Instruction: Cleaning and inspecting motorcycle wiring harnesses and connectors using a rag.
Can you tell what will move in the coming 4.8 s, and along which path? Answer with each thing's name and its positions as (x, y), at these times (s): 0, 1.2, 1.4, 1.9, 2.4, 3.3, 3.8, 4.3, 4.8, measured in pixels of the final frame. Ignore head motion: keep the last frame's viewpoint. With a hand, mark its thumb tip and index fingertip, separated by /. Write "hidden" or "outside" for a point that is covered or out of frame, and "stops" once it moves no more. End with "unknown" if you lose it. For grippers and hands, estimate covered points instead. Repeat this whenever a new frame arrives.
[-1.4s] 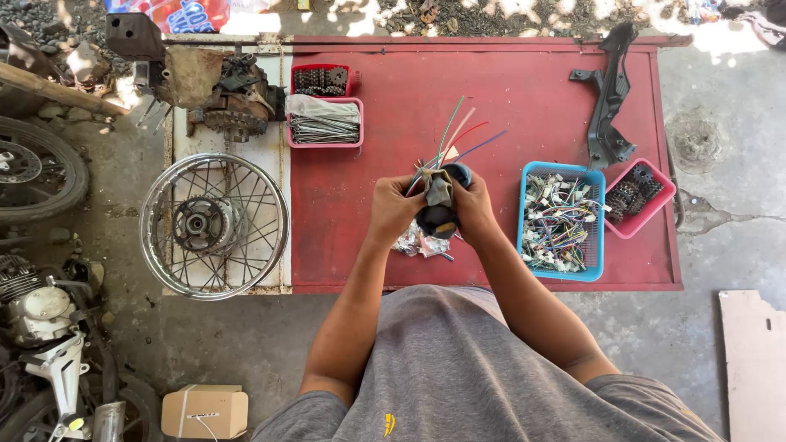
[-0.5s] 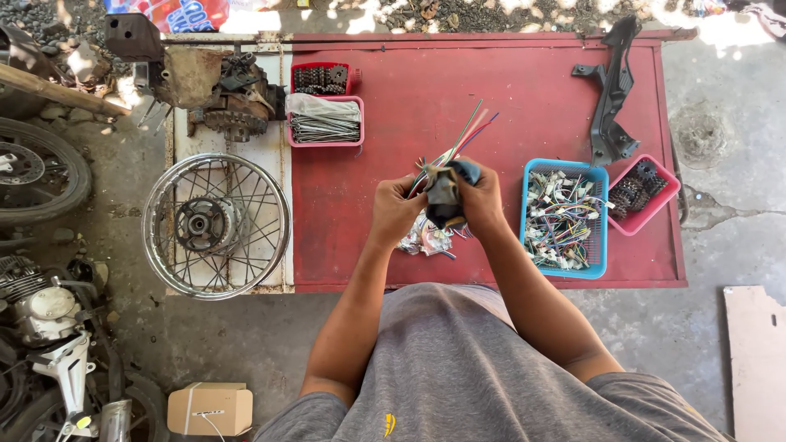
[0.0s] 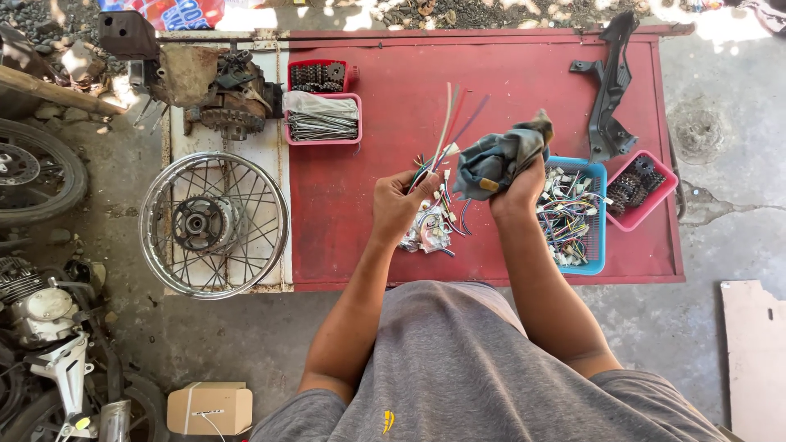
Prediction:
blue-grey rag: (501, 160) (449, 175) (449, 179) (458, 173) (433, 187) (453, 183) (447, 194) (450, 198) (467, 185)
multicolored wire harness with white connector: (437, 157) (427, 156) (430, 159) (426, 153) (429, 150) (450, 159) (439, 165) (446, 165) (454, 176)
left hand: (438, 176)/(437, 181) (432, 176)/(425, 174) (438, 183)/(433, 179) (428, 180)/(421, 172) (428, 177)/(422, 169) (442, 180)/(440, 183) (448, 182)/(437, 174) (447, 186)/(438, 180) (454, 195)/(449, 196)
right hand: (521, 137)/(510, 144) (448, 170)/(445, 171) (439, 178)/(438, 179) (475, 155)/(451, 159) (439, 195)/(433, 164) (463, 156)/(461, 169) (445, 168)/(447, 178) (449, 174)/(450, 176) (486, 165)/(480, 173)

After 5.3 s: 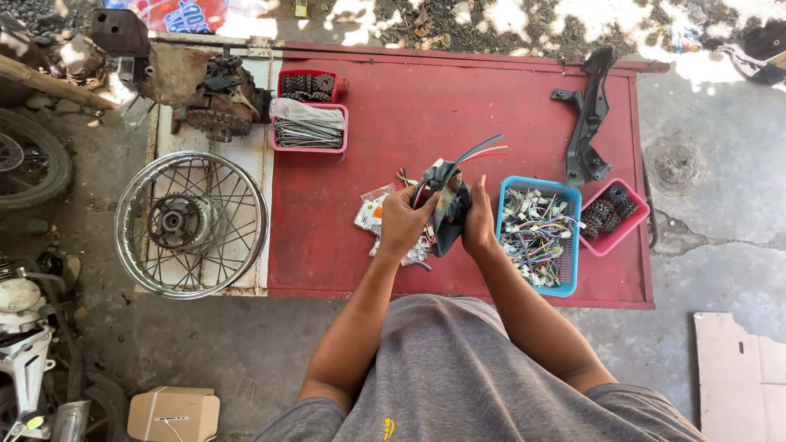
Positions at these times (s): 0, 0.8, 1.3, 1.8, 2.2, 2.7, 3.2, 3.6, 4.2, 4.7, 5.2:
blue-grey rag: (450, 206) (464, 202) (478, 196) (461, 215) (459, 218) (477, 210) (485, 194) (452, 213) (484, 191) (450, 209) (438, 222)
multicolored wire harness with white connector: (442, 178) (445, 187) (454, 191) (448, 180) (451, 178) (454, 180) (457, 180) (445, 168) (448, 185) (411, 158) (431, 177)
left hand: (438, 195)/(439, 203) (452, 205)/(446, 211) (457, 208)/(449, 215) (453, 204)/(449, 210) (453, 197)/(448, 205) (463, 201)/(453, 208) (461, 197)/(450, 202) (449, 187)/(443, 194) (451, 205)/(442, 210) (419, 172)/(418, 185) (438, 200)/(427, 207)
right hand: (481, 175)/(455, 190) (473, 173)/(466, 178) (493, 164)/(487, 172) (464, 180)/(458, 185) (459, 185)/(453, 187) (480, 173)/(475, 174) (495, 156)/(491, 161) (455, 174)/(449, 180) (507, 157)/(500, 161) (470, 174)/(462, 176) (445, 185)/(437, 191)

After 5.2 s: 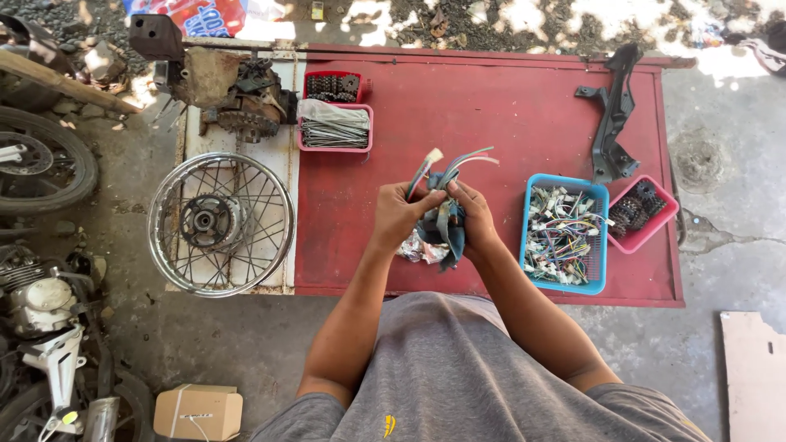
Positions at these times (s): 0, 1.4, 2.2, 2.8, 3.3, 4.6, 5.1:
blue-grey rag: (445, 219) (491, 190) (453, 222) (451, 217) (494, 176) (464, 222) (476, 201)
multicolored wire harness with white connector: (437, 174) (454, 183) (447, 166) (451, 165) (437, 163) (444, 174) (450, 180)
left hand: (444, 197)/(433, 204) (459, 204)/(453, 209) (452, 190)/(444, 198) (456, 183)/(449, 193) (448, 182)/(442, 192) (454, 191)/(447, 199) (460, 203)/(454, 210)
right hand: (451, 181)/(443, 188) (511, 155)/(506, 156) (457, 181)/(451, 190) (457, 175)/(450, 181) (538, 139)/(520, 148) (468, 176)/(459, 189) (489, 165)/(482, 173)

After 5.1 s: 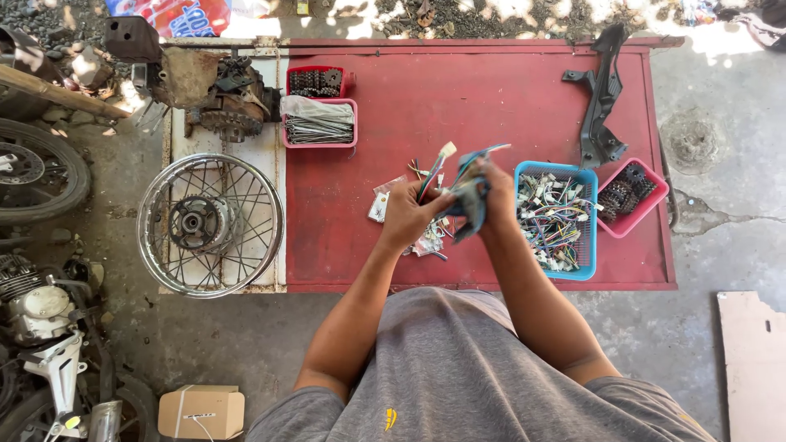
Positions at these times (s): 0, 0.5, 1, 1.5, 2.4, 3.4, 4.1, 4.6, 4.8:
blue-grey rag: (469, 196) (458, 214) (459, 217) (455, 218) (475, 195) (449, 221) (450, 214) (444, 212) (441, 212)
multicolored wire harness with white connector: (442, 177) (443, 166) (451, 170) (451, 176) (447, 179) (441, 172) (432, 158) (425, 151) (435, 164)
left hand: (452, 199)/(447, 206) (451, 188)/(444, 192) (453, 187)/(449, 204) (449, 194)/(438, 213) (449, 194)/(435, 219) (440, 194)/(429, 210) (434, 177)/(427, 200) (433, 172)/(429, 192) (438, 187)/(433, 198)
right hand: (481, 160)/(474, 168) (457, 173)/(456, 185) (461, 178)/(454, 177) (458, 180)/(456, 185) (488, 155)/(482, 158) (447, 185)/(443, 184) (449, 181)/(443, 187) (454, 176)/(450, 184) (446, 174)/(442, 177)

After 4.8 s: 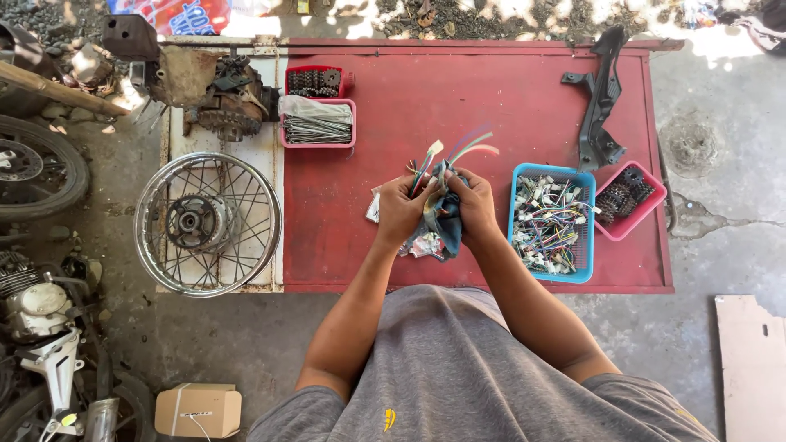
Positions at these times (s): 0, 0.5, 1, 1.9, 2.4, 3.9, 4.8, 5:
blue-grey rag: (442, 211) (452, 207) (448, 210) (449, 211) (453, 197) (471, 171) (423, 219) (420, 216)
multicolored wire harness with white connector: (437, 163) (439, 168) (447, 168) (445, 165) (441, 153) (439, 161) (411, 163) (387, 160)
left hand: (440, 186)/(435, 197) (443, 184)/(438, 197) (444, 179)/(442, 189) (446, 186)/(443, 179) (437, 167)/(440, 169) (443, 176)/(440, 183) (423, 176)/(418, 186) (391, 165)/(399, 162)
right hand: (449, 174)/(444, 176) (461, 169)/(458, 180) (454, 175)/(452, 175) (455, 176)/(450, 177) (463, 161)/(458, 161) (480, 136)/(482, 142) (425, 203)/(422, 209) (428, 191)/(424, 197)

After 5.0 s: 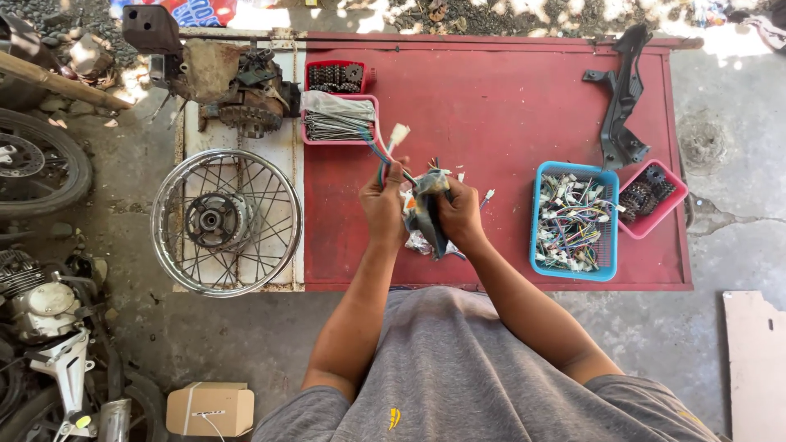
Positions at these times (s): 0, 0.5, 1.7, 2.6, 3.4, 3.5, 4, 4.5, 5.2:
blue-grey rag: (425, 214) (430, 217) (472, 207) (462, 132) (473, 159) (463, 165) (514, 130) (487, 150) (472, 153)
multicolored wire harness with white connector: (393, 157) (404, 157) (449, 140) (456, 108) (453, 123) (444, 129) (418, 117) (448, 149) (469, 129)
left hand: (397, 162)/(405, 159) (417, 165)/(421, 162) (471, 146)/(466, 147) (453, 147)/(459, 143) (455, 125)/(455, 125) (461, 131)/(460, 129) (407, 126)/(396, 131) (463, 164)/(460, 158) (452, 156)/(458, 152)
right hand: (434, 188)/(429, 194) (429, 193)/(428, 200) (469, 166)/(468, 163) (473, 119)/(464, 115) (464, 158)/(466, 149) (454, 163)/(456, 157) (537, 111)/(520, 114) (483, 130)/(473, 132) (465, 161)/(467, 149)

